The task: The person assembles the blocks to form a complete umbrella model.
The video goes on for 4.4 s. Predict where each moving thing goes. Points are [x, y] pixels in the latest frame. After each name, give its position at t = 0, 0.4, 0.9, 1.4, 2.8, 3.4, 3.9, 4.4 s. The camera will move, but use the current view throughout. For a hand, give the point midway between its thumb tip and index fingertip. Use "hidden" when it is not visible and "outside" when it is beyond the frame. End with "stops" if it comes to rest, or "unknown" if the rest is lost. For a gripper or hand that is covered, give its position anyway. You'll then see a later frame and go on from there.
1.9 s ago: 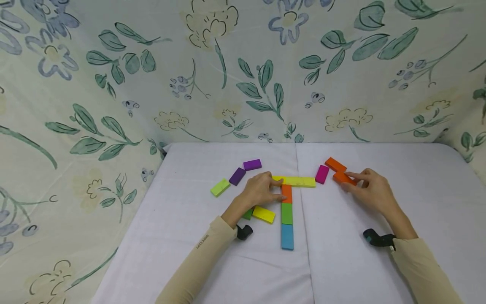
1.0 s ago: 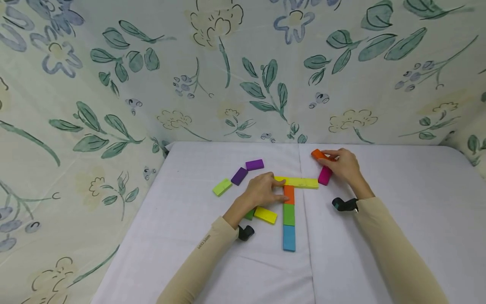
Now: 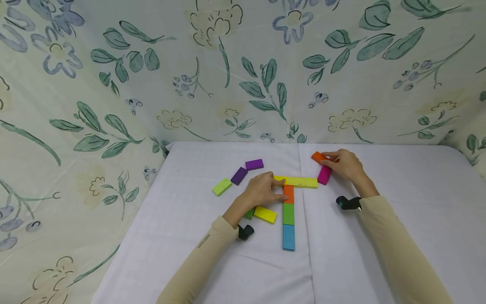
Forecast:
orange block: [338, 165] [338, 165] [338, 165] [338, 165] [308, 146] [303, 150] stops
right hand: [327, 158] [327, 159] [327, 158] [341, 157] [315, 147] [309, 150] stops

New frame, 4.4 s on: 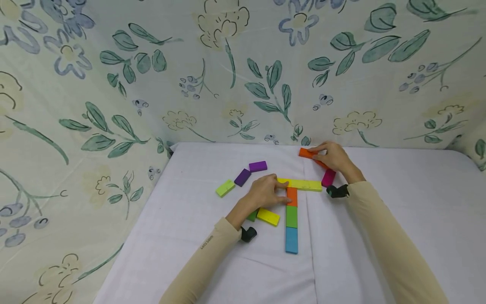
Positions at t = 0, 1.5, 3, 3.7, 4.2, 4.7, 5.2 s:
bright purple block: [258, 166] [258, 166] [259, 166] [275, 154] [287, 152] [290, 151] [291, 152]
left hand: [294, 192] [295, 192] [262, 166] [278, 154] [290, 153] stops
right hand: [316, 154] [336, 169] stops

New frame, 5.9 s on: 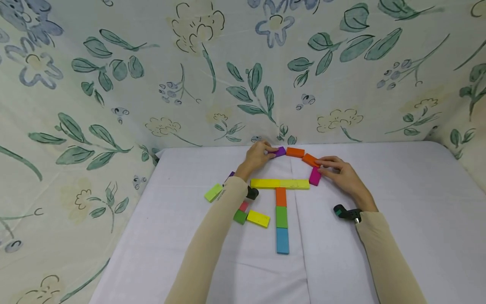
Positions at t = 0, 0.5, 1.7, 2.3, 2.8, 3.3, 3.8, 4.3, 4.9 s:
dark purple block: [230, 176] hidden [231, 181] [236, 180] [251, 169] [261, 162] stops
left hand: [280, 153] [277, 151] [235, 184] [241, 182] [257, 169] [265, 163] stops

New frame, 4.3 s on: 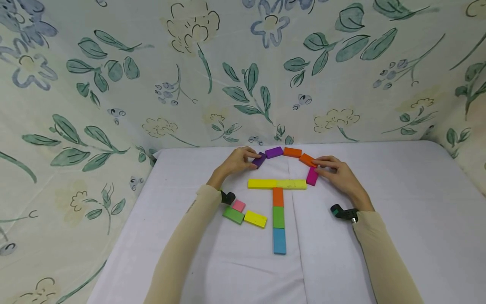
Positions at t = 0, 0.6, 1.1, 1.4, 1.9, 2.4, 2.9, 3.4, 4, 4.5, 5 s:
light green block: [211, 194] [211, 194] [211, 194] [211, 194] [211, 194] [211, 194] [212, 191] [214, 189] [215, 188] [228, 177] [244, 172]
left hand: [263, 162] [264, 161] [263, 160] [263, 160] [244, 162] [216, 190] [215, 194] [216, 193] [218, 192] [231, 181] [247, 174]

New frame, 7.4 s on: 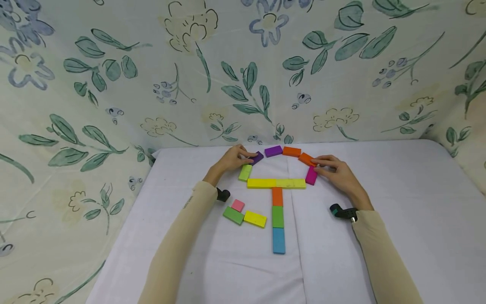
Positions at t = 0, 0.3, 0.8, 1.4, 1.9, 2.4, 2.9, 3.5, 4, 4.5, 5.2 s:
left hand: [259, 158] [260, 158] [262, 157] [263, 158] [265, 155] [277, 152] [275, 153] [277, 152] [294, 151] stops

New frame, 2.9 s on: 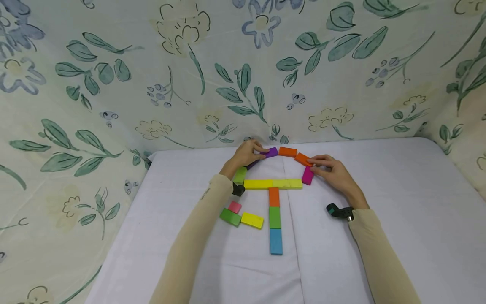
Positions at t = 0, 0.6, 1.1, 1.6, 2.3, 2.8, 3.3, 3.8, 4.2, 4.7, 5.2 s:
left hand: [271, 154] [273, 153] [290, 151] [288, 153] [286, 153] [255, 153] [238, 177] [242, 176] stops

